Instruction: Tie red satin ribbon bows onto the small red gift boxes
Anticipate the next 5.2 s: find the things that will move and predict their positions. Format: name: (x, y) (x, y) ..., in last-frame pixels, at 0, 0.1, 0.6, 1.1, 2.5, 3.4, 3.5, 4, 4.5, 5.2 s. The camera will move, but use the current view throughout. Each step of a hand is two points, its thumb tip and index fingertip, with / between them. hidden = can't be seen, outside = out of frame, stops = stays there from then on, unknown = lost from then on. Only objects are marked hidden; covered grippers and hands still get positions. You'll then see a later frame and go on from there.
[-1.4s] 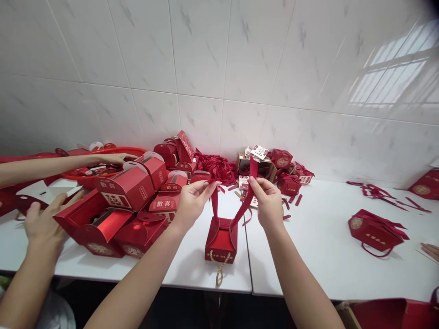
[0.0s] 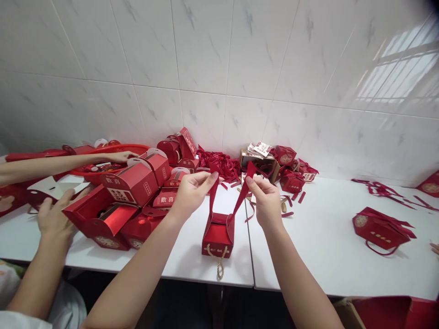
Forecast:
small red gift box with gold cord handles: (218, 236) (220, 236) (223, 237) (228, 241) (225, 239) (227, 237) (229, 237) (228, 239) (232, 245) (230, 251)
red satin ribbon: (241, 197) (241, 197) (247, 198) (247, 203) (227, 201) (228, 225) (229, 223) (229, 230) (231, 233) (234, 236)
left hand: (222, 174)/(225, 181) (220, 172)/(223, 178) (217, 172)/(223, 179) (222, 177)/(220, 189) (228, 193)/(234, 208) (212, 224)/(211, 216) (218, 225)/(216, 218) (212, 224)/(209, 230) (228, 231)/(234, 234) (226, 237)/(235, 242)
right hand: (248, 179)/(246, 181) (248, 179)/(246, 182) (257, 177)/(254, 181) (252, 181)/(251, 184) (243, 203)/(232, 200) (255, 225)/(252, 218) (245, 226)/(243, 217) (249, 232)/(257, 239) (237, 233)/(237, 241) (235, 245)/(235, 245)

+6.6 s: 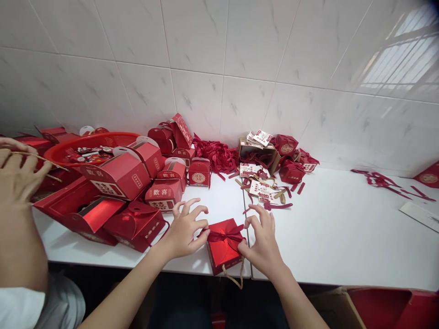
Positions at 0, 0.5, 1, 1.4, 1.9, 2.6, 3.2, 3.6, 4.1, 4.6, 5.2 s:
small red gift box with gold cord handles: (226, 246) (237, 241) (338, 205) (373, 190) stops
red satin ribbon: (226, 235) (234, 234) (342, 200) (377, 184) stops
small red gift box with red cord handles: (200, 173) (200, 173) (200, 173) (200, 173) (208, 179) (216, 242) (213, 231) (216, 232) (217, 232) (216, 233) (212, 238)
red satin ribbon: hidden hidden hidden hidden hidden (220, 173) (280, 225) (264, 251) (263, 250) (246, 243) (228, 231)
left hand: (206, 230)/(205, 236) (217, 232)/(216, 239) (211, 215)/(209, 197) (205, 186)/(197, 172) (210, 184)/(205, 172) (210, 264)/(213, 234) (202, 247)/(212, 219) (213, 225)/(220, 215) (215, 222)/(223, 216) (213, 213)/(218, 214) (197, 229)/(199, 228)
right hand: (249, 241)/(246, 231) (242, 268)/(239, 224) (305, 231)/(339, 230) (272, 237)/(279, 227) (265, 214)/(265, 207) (219, 171)/(220, 170) (314, 182)/(308, 185) (240, 216)/(239, 224) (235, 219)/(235, 227) (227, 214)/(222, 205) unknown

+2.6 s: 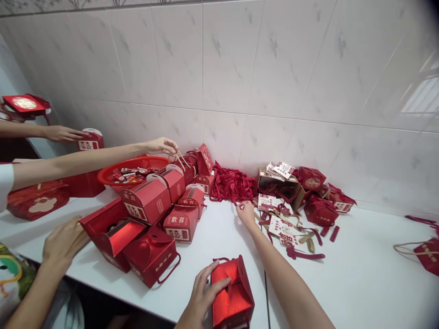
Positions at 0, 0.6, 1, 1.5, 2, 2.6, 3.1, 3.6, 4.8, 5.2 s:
small red gift box with red cord handles: (231, 292) (229, 277) (233, 281) (234, 280) (233, 284) (228, 289) (228, 295) (229, 296) (233, 282) (233, 282)
red satin ribbon: (240, 203) (316, 294) (293, 326) (291, 325) (268, 307) (246, 282) (233, 267) (227, 261) (252, 260) (249, 263)
left hand: (222, 323)/(229, 281) (215, 296)/(229, 260) (229, 268)/(238, 258) (232, 265)/(242, 259) (231, 255)/(236, 257) (213, 272)/(214, 270) (210, 265)/(209, 261) (216, 255)/(215, 264) (200, 245)/(205, 239) (195, 237)/(198, 233)
right hand: (239, 201)/(240, 200) (359, 243)/(350, 244) (262, 265)/(260, 275) (256, 268)/(255, 279) (246, 259)/(241, 246) unknown

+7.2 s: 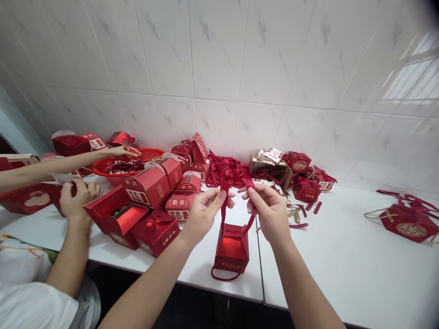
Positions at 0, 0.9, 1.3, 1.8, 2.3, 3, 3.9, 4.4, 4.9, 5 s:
small red gift box with red cord handles: (232, 249) (231, 247) (231, 246) (232, 246) (232, 246) (232, 246) (235, 254) (235, 260) stops
red satin ribbon: (247, 224) (233, 204) (233, 202) (231, 240) (232, 239) (232, 240) (234, 242) (237, 246) stops
left hand: (228, 191)/(235, 194) (229, 197)/(238, 215) (216, 214)/(220, 202) (179, 257)/(175, 243) (194, 245)/(194, 241) (221, 235)/(217, 227) (229, 238)/(235, 245) (227, 245)/(238, 246) (230, 247)/(238, 255) (229, 248)/(236, 255)
right hand: (249, 190)/(247, 190) (249, 207)/(234, 206) (265, 209)/(258, 202) (301, 243)/(298, 248) (279, 239)/(275, 233) (244, 237)/(243, 229) (247, 240)/(244, 249) (238, 248)/(236, 251) (239, 254)/(238, 254) (239, 253)/(238, 255)

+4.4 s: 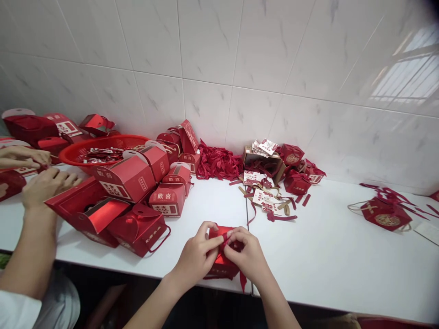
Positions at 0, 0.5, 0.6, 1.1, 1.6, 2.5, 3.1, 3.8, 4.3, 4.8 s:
small red gift box with red cord handles: (223, 256) (220, 258) (221, 257) (221, 252) (222, 253) (229, 256) (349, 215) stops
red satin ribbon: (226, 239) (225, 243) (225, 243) (223, 241) (224, 243) (231, 246) (357, 205) stops
red paper gift pouch with window: hidden hidden hidden (198, 168) (198, 168) (198, 168) (198, 168) (231, 172) (233, 183) (219, 178)
left hand: (215, 243)/(226, 243) (218, 246)/(226, 253) (217, 246)/(224, 253) (204, 240)/(209, 242) (210, 243)/(206, 251) (208, 242)/(211, 232) (206, 207)/(199, 192) (231, 164)/(228, 171) (223, 150)/(221, 152) (227, 154)/(223, 158)
right hand: (226, 247)/(225, 250) (228, 252)/(226, 253) (228, 252)/(227, 253) (241, 243)/(241, 246) (243, 246)/(244, 244) (237, 289)/(242, 230) (287, 250)/(300, 241) (245, 180)/(248, 166) (250, 159)/(251, 160) (235, 166)/(236, 157)

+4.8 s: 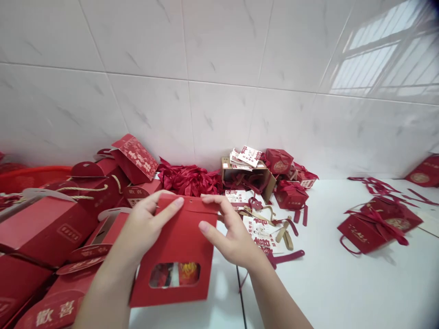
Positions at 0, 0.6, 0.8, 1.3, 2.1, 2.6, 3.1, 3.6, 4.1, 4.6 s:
red paper gift pouch with window: (177, 251) (158, 239) (168, 243) (195, 260) (189, 254) (202, 258) (206, 256) (206, 256) (205, 258) (193, 254)
white wedding card with couple illustration: hidden (251, 224) (255, 207) (246, 205) (218, 232) (212, 233) (209, 235) (208, 236) (208, 235) (197, 232)
left hand: (187, 200)/(183, 203) (152, 194)/(147, 197) (169, 200)/(163, 202) (209, 217)/(204, 224) (199, 204)/(195, 206) (199, 202)/(198, 203) (201, 207)/(199, 206) (199, 208)/(196, 203) (203, 207)/(197, 203) (205, 207)/(199, 205)
right hand: (203, 223)/(204, 201) (253, 243)/(249, 212) (247, 213)/(258, 195) (236, 204)/(257, 179) (227, 201)/(228, 210) (220, 210)/(224, 205) (216, 216)/(226, 209) (214, 217)/(225, 210) (214, 216)/(224, 209) (212, 209)/(211, 202)

